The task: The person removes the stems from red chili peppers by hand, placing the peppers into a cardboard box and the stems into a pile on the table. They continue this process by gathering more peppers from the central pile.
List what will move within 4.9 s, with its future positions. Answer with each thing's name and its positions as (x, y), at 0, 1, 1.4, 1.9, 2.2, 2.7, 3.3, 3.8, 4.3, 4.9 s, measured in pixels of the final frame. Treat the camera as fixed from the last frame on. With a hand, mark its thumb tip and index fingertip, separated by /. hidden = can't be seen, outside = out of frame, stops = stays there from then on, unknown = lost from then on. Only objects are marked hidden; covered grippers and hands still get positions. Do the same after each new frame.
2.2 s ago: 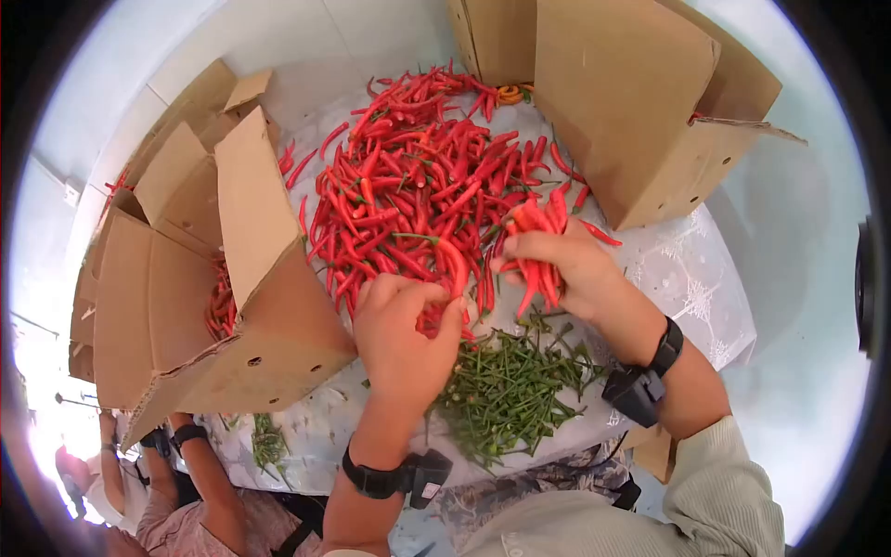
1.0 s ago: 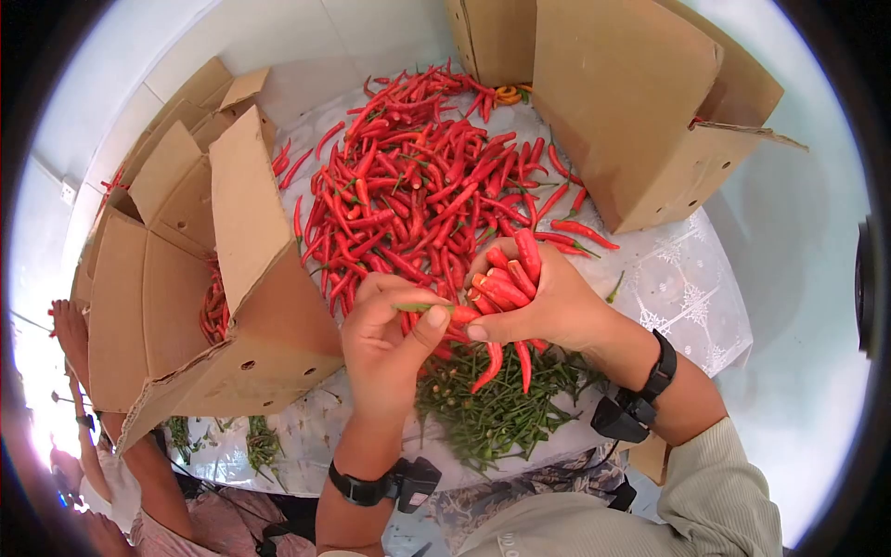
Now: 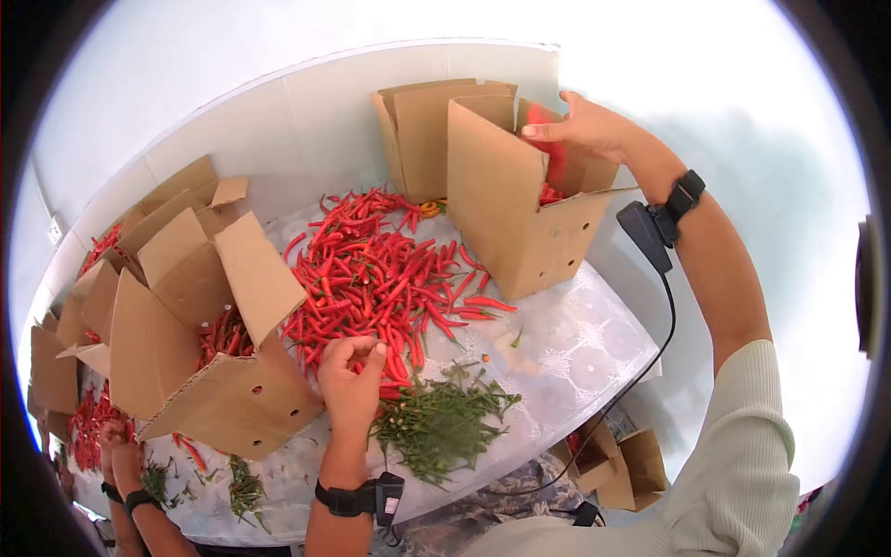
left hand: (381, 346)/(373, 342) (310, 347)/(318, 334) (300, 353)/(310, 337) (295, 367)/(302, 344) (310, 347)/(309, 332) (383, 353)/(374, 348) (401, 357)/(394, 352) (408, 363)/(403, 358) (411, 361)/(409, 354) (360, 351)/(353, 344)
right hand: (539, 120)/(556, 97) (366, 394)/(338, 372) (395, 320)/(380, 310) (381, 369)/(363, 364) (416, 294)/(399, 291) (424, 351)/(415, 340) (414, 359)/(410, 342) (420, 364)/(415, 354) (684, 312)/(686, 305) (692, 315)/(699, 305)

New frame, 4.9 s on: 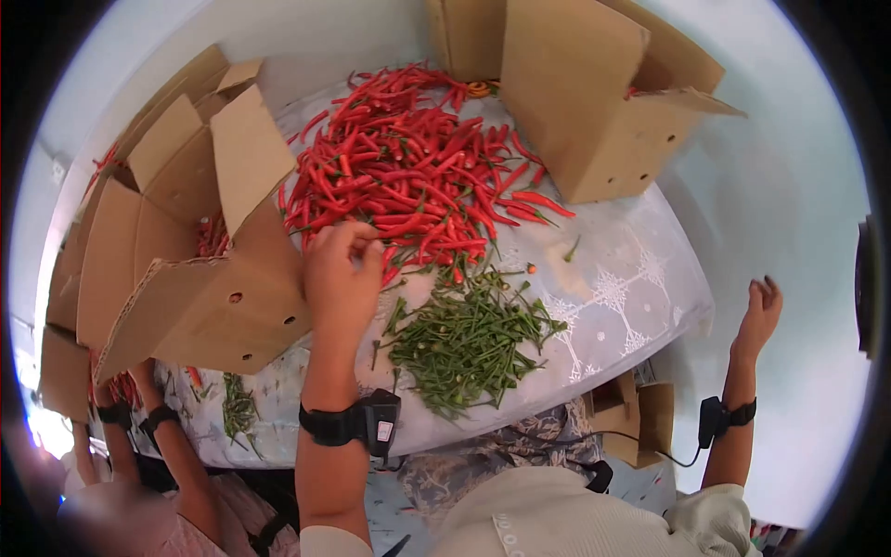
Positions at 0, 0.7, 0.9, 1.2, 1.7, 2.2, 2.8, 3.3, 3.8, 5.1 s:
bunch of red chili peppers: hidden hidden hidden hidden hidden hidden (455, 226) (463, 218) (461, 229) (459, 246)
red chili pepper: hidden (419, 234) (423, 236) (425, 238) (426, 252) (464, 188) (457, 225) hidden hidden hidden
red chili pepper: hidden hidden hidden hidden hidden hidden (421, 251) (461, 221) (460, 229) hidden
red chili pepper: hidden hidden hidden hidden hidden hidden hidden hidden (415, 241) (432, 260)
green chili stem: hidden (383, 229) (392, 233) (390, 240) (391, 253) hidden hidden hidden hidden hidden
left hand: (376, 245)/(368, 236) (395, 233)/(391, 229) (406, 237)/(401, 229) (411, 244)/(404, 236) (409, 257)/(406, 249) (395, 249)/(384, 240) (417, 246)/(413, 239) (381, 262)/(376, 236) (395, 233)/(393, 229) (416, 254)/(415, 259)
right hand: (756, 284)/(764, 275) (420, 249)/(420, 222) (430, 249)/(426, 227) (430, 248)/(427, 226) (430, 259)/(426, 243) (461, 188)/(462, 189) (433, 221)/(425, 221) (464, 179)/(448, 192) (427, 239)/(428, 216) (426, 275)/(431, 262)

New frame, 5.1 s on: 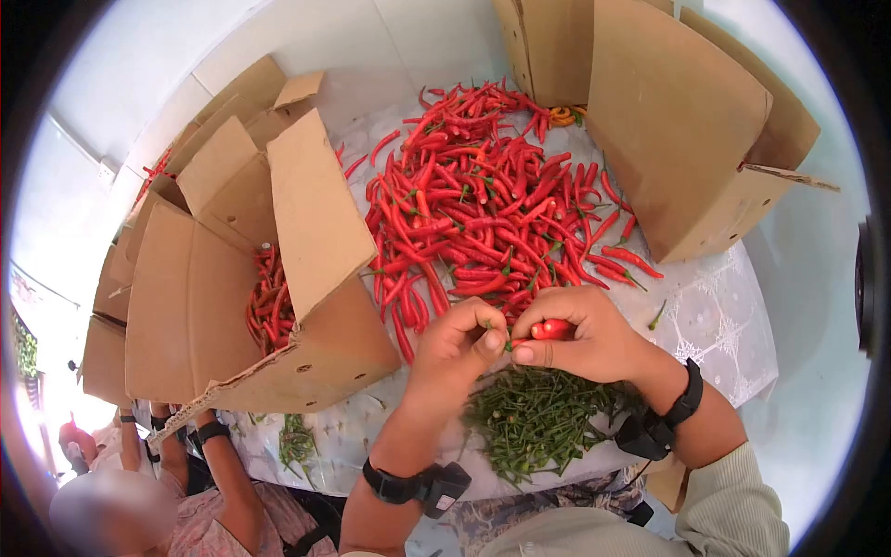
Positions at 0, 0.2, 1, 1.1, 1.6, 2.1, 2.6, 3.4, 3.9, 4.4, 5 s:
bunch of red chili peppers: (551, 330) (551, 327) (550, 330) (550, 331) (577, 288) (587, 261) (557, 306) (554, 327) (586, 261) (575, 273) (553, 312)
red chili pepper: hidden hidden hidden hidden hidden (492, 287) (509, 313) (554, 363) (574, 264) (563, 273) hidden
green chili stem: (507, 343) (511, 352) (492, 337) (492, 338) (468, 335) hidden hidden hidden hidden hidden hidden
green chili stem: hidden hidden hidden hidden hidden hidden (479, 294) (485, 322) (478, 336) hidden hidden
green chili stem: hidden hidden hidden hidden hidden hidden hidden hidden hidden (513, 280) (503, 299)
left hand: (505, 336)/(502, 337) (505, 334)/(504, 337) (508, 347)/(499, 334) (509, 351)/(500, 338) (494, 354)/(483, 342) (496, 284)/(487, 265) (492, 308)/(483, 301) (505, 333)/(498, 321) (510, 333)/(502, 322) (508, 303)/(496, 293) (512, 313)/(506, 307)
right hand: (514, 361)/(520, 343) (518, 359)/(518, 350) (513, 362)/(517, 339) (515, 366)/(515, 341) (567, 253)/(544, 267) (557, 261)/(557, 261) (516, 334)/(520, 305) (518, 338)/(515, 337) (554, 269)/(563, 263) (540, 279)/(552, 271) (521, 335)/(524, 307)

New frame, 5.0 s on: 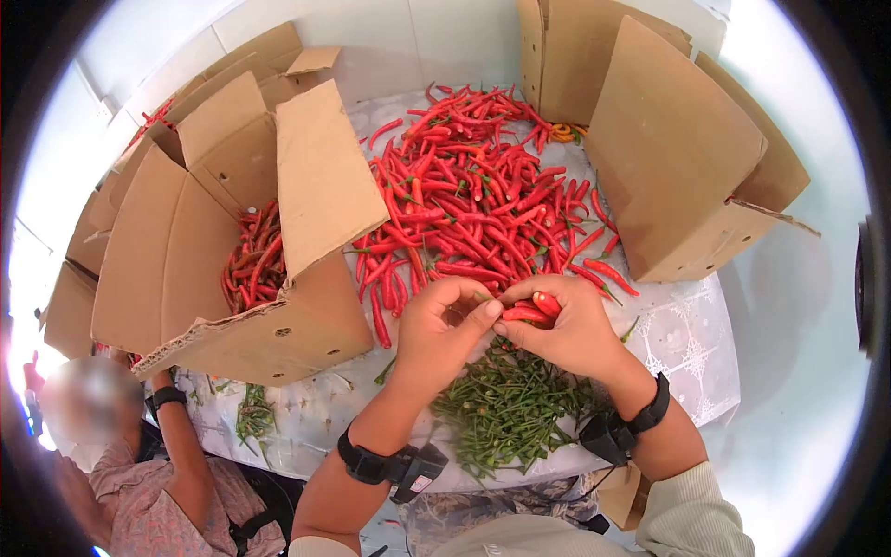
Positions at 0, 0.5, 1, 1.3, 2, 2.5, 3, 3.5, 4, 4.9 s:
bunch of red chili peppers: (536, 309) (535, 310) (543, 307) (576, 271) (551, 289) (561, 282) (574, 271) (552, 284) (585, 270) (582, 266)
red chili pepper: hidden hidden hidden hidden (493, 294) (507, 295) (561, 270) hidden hidden hidden
green chili stem: (489, 291) (479, 307) (470, 302) hidden hidden hidden hidden hidden hidden hidden
left hand: (496, 305)/(491, 299) (487, 309)/(485, 305) (478, 310)/(477, 305) (489, 337)/(482, 321) (493, 307)/(488, 290) (498, 310)/(488, 300) (489, 334)/(491, 317) (502, 305)/(489, 293) (455, 288)/(447, 258) (493, 298)/(493, 282)
right hand: (503, 327)/(508, 302) (499, 333)/(504, 316) (507, 324)/(504, 310) (555, 256)/(545, 249) (518, 308)/(525, 298) (536, 292)/(515, 287) (574, 231)/(562, 239) (512, 310)/(520, 292) (576, 230)/(567, 242) (542, 273)/(554, 263)

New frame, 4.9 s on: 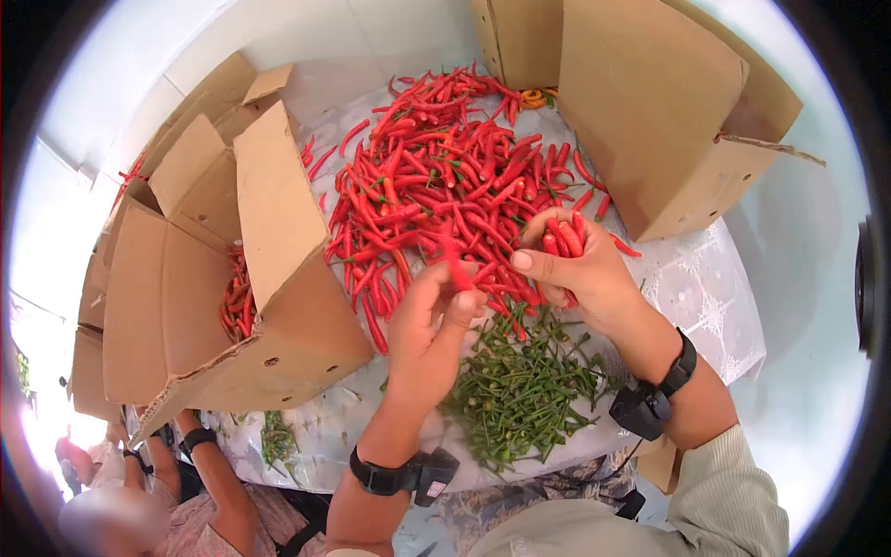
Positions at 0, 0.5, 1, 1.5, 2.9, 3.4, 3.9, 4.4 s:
bunch of red chili peppers: (564, 240) (521, 289) (551, 244) (536, 262) (524, 300) (544, 258) (529, 282) (523, 312)
red chili pepper: (455, 265) (480, 305) hidden hidden hidden hidden hidden hidden
red chili pepper: hidden hidden (476, 281) (515, 314) (529, 344) hidden hidden hidden
red chili pepper: hidden hidden hidden hidden hidden (486, 304) (485, 304) (504, 315)
left hand: (472, 291)/(472, 273) (496, 317)/(481, 289) (476, 299)/(457, 277) (487, 304)/(482, 286) (488, 318)/(484, 306) (467, 321)/(460, 313) (458, 313)/(455, 303) (488, 324)/(481, 309)
right hand: (519, 256)/(534, 241) (489, 307)/(501, 278) (531, 229)/(527, 225) (499, 279)/(508, 266) (499, 333)/(504, 310) (508, 285)/(505, 262) (504, 299)/(508, 274) (505, 328)/(508, 306)

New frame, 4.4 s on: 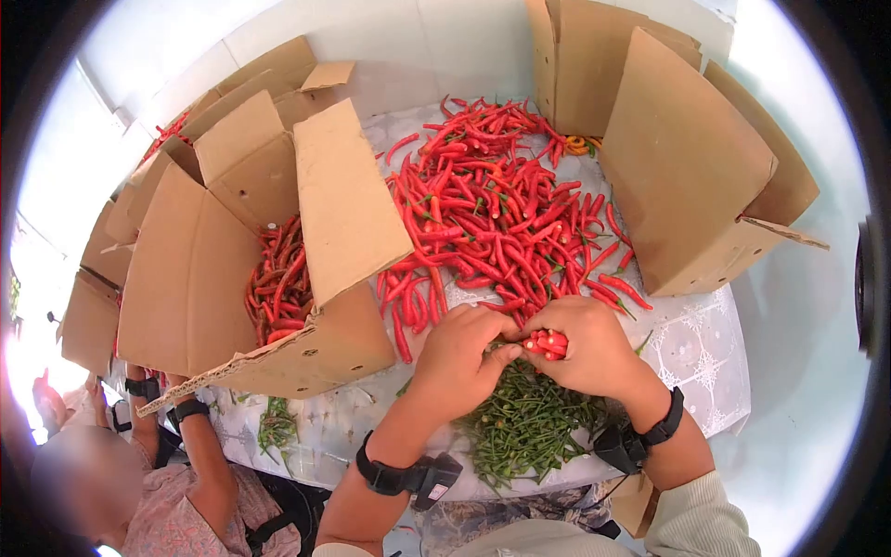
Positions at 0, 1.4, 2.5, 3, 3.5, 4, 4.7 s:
bunch of red chili peppers: (547, 344) (583, 295) (541, 310) (548, 310) (576, 287) (593, 278) (584, 293)
left hand: (515, 350)/(511, 335) (499, 317)/(493, 302) (492, 321)/(500, 307) (478, 327)/(485, 310) (490, 327)/(491, 320) (485, 335)/(485, 319) (531, 331)/(524, 319)
right hand: (530, 356)/(535, 337) (551, 304)/(553, 289) (537, 320)/(546, 295) (542, 317)/(544, 290) (544, 302)/(553, 281) (565, 291)/(573, 266) (553, 294)/(560, 271)

